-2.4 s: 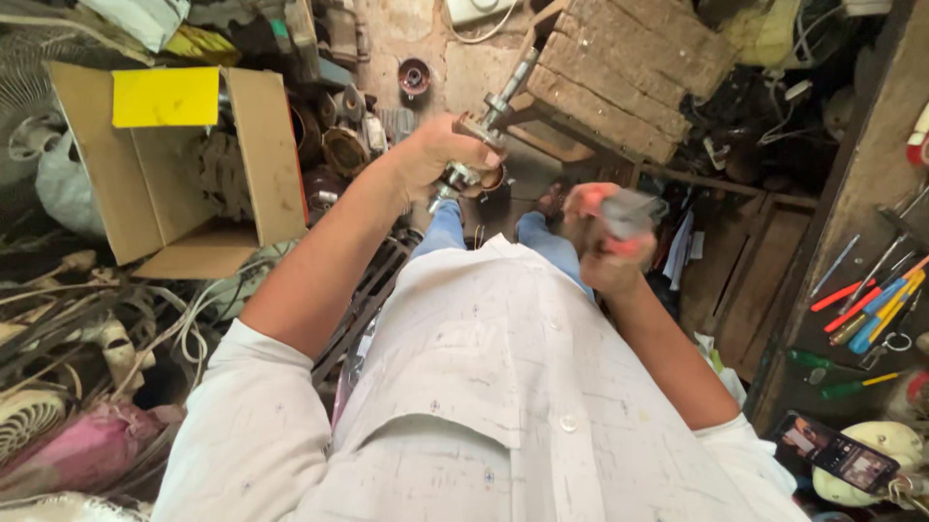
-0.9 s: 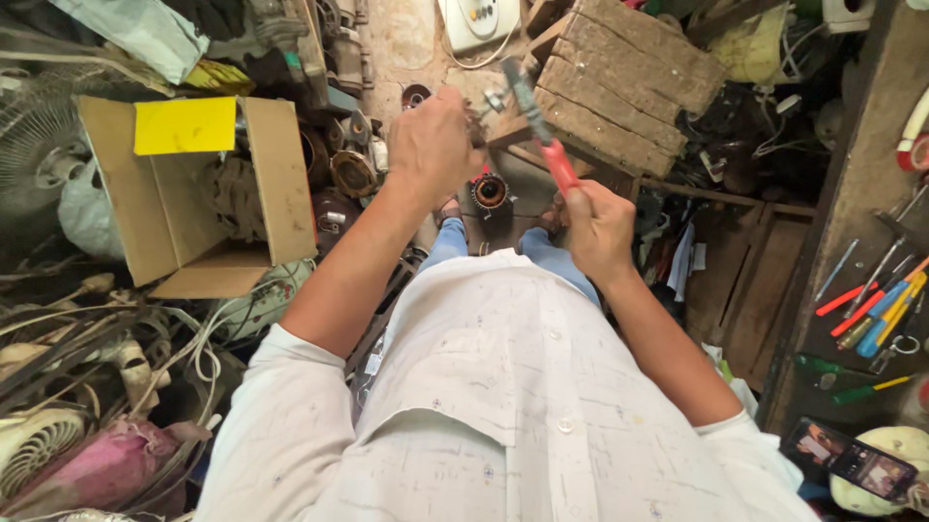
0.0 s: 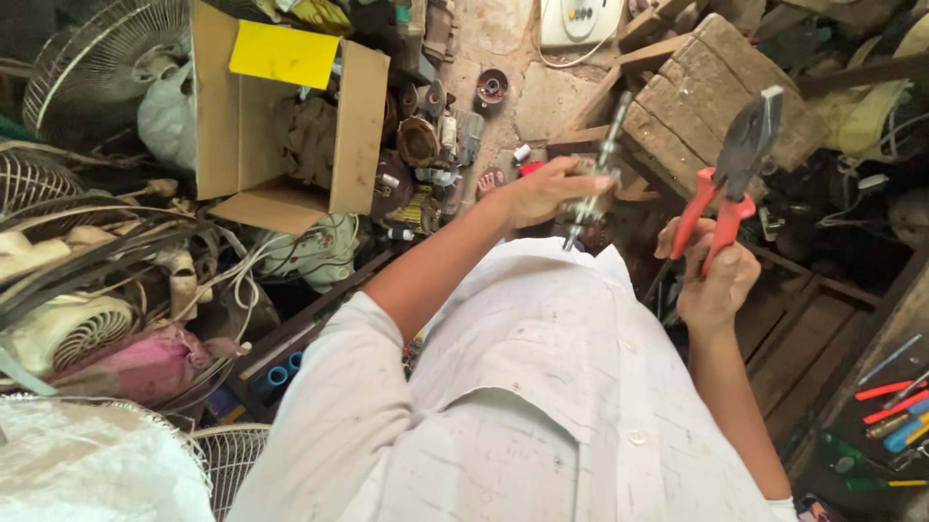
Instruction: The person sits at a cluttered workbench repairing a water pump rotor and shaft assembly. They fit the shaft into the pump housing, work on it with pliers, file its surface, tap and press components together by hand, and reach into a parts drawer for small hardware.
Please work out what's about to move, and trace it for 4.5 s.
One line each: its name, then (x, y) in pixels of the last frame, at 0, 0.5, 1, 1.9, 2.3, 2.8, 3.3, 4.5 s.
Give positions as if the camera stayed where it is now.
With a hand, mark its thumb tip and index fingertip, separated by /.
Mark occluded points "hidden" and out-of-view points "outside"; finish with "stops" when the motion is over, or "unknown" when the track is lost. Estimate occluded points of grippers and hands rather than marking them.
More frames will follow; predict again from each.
metal pump rotor and shaft assembly: (595, 180) (572, 151) (560, 169) (554, 153) (644, 120) (668, 176) (681, 193) (652, 214)
red-handled pliers: (730, 181) (688, 175) (712, 250) (759, 156) (772, 192) stops
left hand: (612, 181)/(622, 182) (591, 175)/(590, 147) (566, 185)/(590, 168) (587, 161)/(567, 151) (626, 149)/(634, 115) (654, 214)/(671, 186) (714, 242)/(667, 195) (702, 280)/(672, 246)
right hand: (738, 264)/(695, 276) (701, 249)/(659, 232) (683, 240)/(659, 241) (708, 152)/(751, 143) (612, 141)/(651, 99) (630, 229)/(619, 163) (629, 242)/(618, 160) (601, 257)/(586, 204)

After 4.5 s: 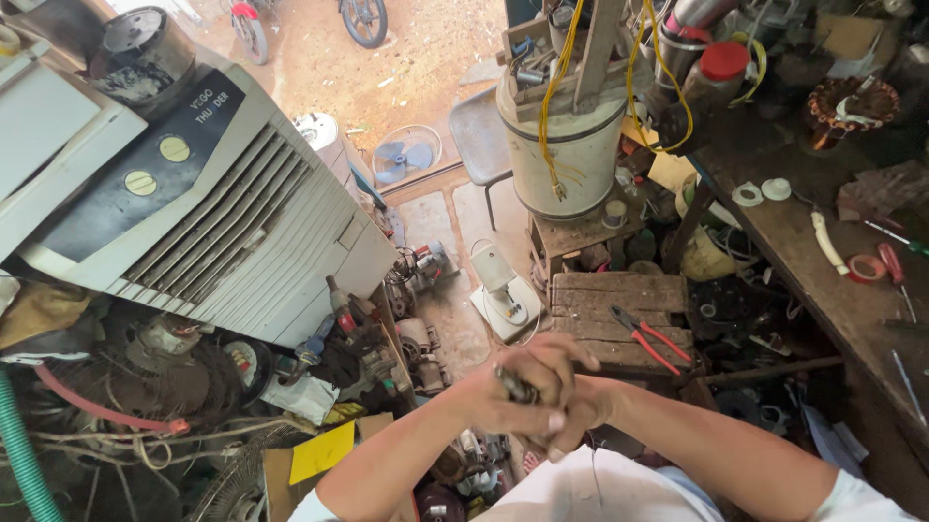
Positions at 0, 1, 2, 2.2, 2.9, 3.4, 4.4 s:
metal pump rotor and shaft assembly: (531, 402) (545, 378) (552, 369) (561, 389) (518, 333) (544, 346) (636, 369)
left hand: (554, 420)/(531, 412) (579, 381)/(554, 387) (587, 374)/(572, 383) (590, 398)/(568, 398) (520, 347)/(528, 305) (566, 381)/(540, 325) (653, 397)/(646, 367)
right hand: (546, 451)/(515, 422) (542, 425)/(528, 343) (549, 412)/(541, 368) (557, 448)/(538, 417) (539, 351)/(533, 330) (534, 351)/(566, 347) (634, 346)/(649, 364)

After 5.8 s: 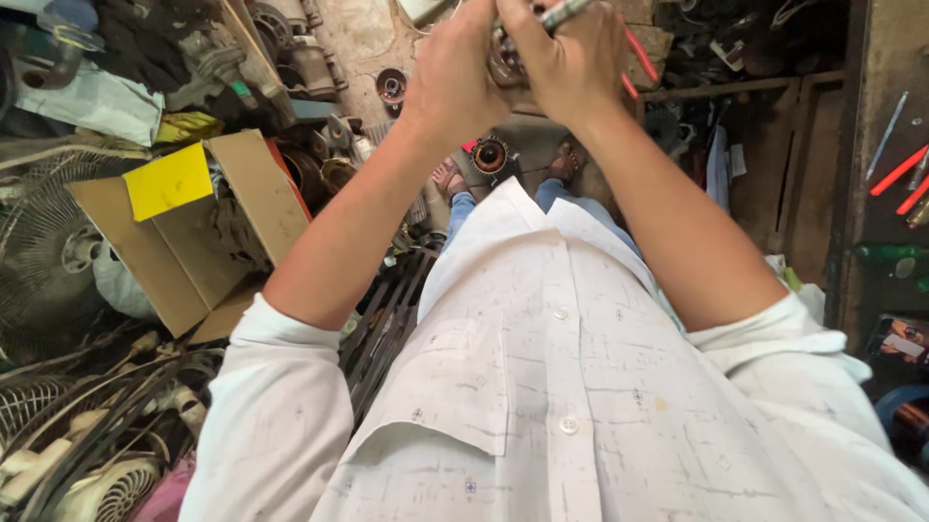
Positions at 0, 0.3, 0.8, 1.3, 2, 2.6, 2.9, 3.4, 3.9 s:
metal pump rotor and shaft assembly: (515, 46) (499, 79) (503, 114) (497, 156) (543, 103) (558, 67) (545, 56) (539, 86) (530, 96)
left hand: (527, 85)/(503, 18) (515, 117)/(502, 59) (509, 136)/(489, 87) (511, 197)/(515, 156) (548, 134)/(542, 89) (556, 103)/(543, 57) (541, 101)/(522, 52) (545, 146)/(554, 105) (529, 132)/(519, 85)
right hand: outside/(540, 28) (482, 44)/(514, 68) (496, 87)/(520, 116) (485, 144)/(494, 138) (537, 74)/(564, 123) (566, 33)/(570, 67) (550, 25)/(563, 61) (515, 85)/(505, 64) (531, 69)/(538, 79)

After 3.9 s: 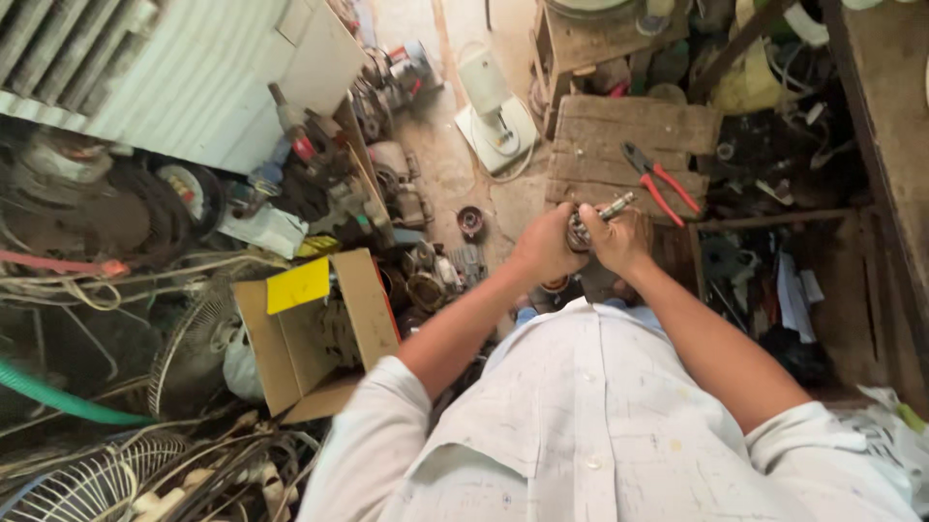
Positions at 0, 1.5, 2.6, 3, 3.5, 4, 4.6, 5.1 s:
metal pump rotor and shaft assembly: (585, 228) (484, 273) (511, 230) (490, 234) (464, 225) (488, 207) (478, 217) (453, 220)
red-handled pliers: (655, 180) (647, 172) (580, 232) (611, 215) (594, 211) (582, 204) (541, 220) (544, 212)
left hand: (585, 255)/(576, 219) (511, 290)/(499, 274) (534, 248)/(528, 234) (515, 252)/(510, 242) (496, 221)/(456, 202) (513, 208)/(482, 185) (501, 224)/(474, 194) (488, 222)/(456, 203)
right hand: (584, 208)/(591, 215) (636, 196)/(669, 169) (587, 251)/(589, 244) (607, 245)/(600, 246) (589, 264)/(572, 248) (581, 279)/(569, 241) (574, 280)/(526, 211) (575, 278)/(535, 200)

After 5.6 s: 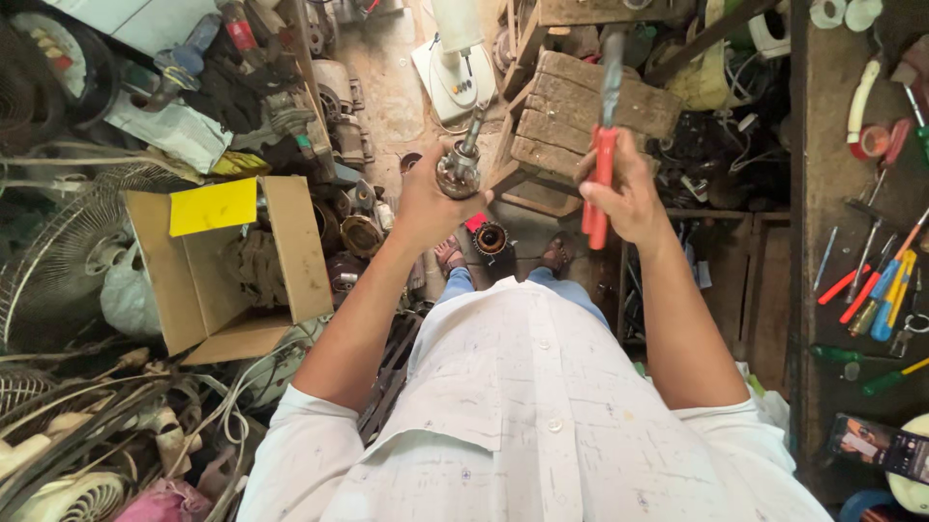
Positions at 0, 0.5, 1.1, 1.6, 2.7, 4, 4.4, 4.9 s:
metal pump rotor and shaft assembly: (460, 170) (491, 159) (538, 189) (556, 189) (527, 179) (471, 167) (533, 159) (540, 170)
red-handled pliers: (602, 148) (588, 185) (628, 216) (598, 229) (594, 185) (624, 147) stops
left hand: (488, 198)/(468, 169) (516, 193)/(507, 154) (542, 224)/(519, 186) (551, 223)/(536, 183) (537, 194)/(516, 143) (496, 190)/(472, 155) (538, 177)/(534, 121) (539, 183)/(534, 144)
right hand: (584, 193)/(587, 151) (602, 173)/(583, 186) (616, 229)/(599, 223) (590, 257)/(585, 258) (587, 241)/(565, 168) (711, 119)/(589, 87) (536, 152)/(552, 157) (540, 149)/(550, 158)

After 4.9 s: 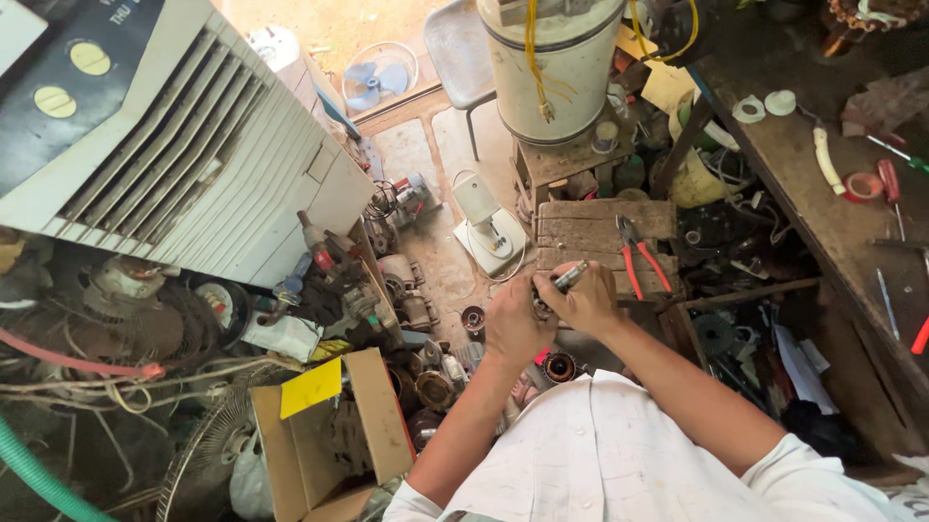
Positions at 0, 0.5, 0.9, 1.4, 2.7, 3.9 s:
metal pump rotor and shaft assembly: (547, 296) (570, 277) (570, 278) (567, 294) (664, 332) (555, 316)
left hand: (551, 306)/(535, 278) (575, 302)/(557, 274) (582, 306)/(567, 277) (580, 322)/(568, 293) (664, 362)/(661, 339) (568, 320)/(570, 316)
right hand: (539, 280)/(555, 284) (561, 263)/(579, 284) (551, 264)/(575, 282) (553, 278)/(574, 296) (696, 341)/(690, 350) outside

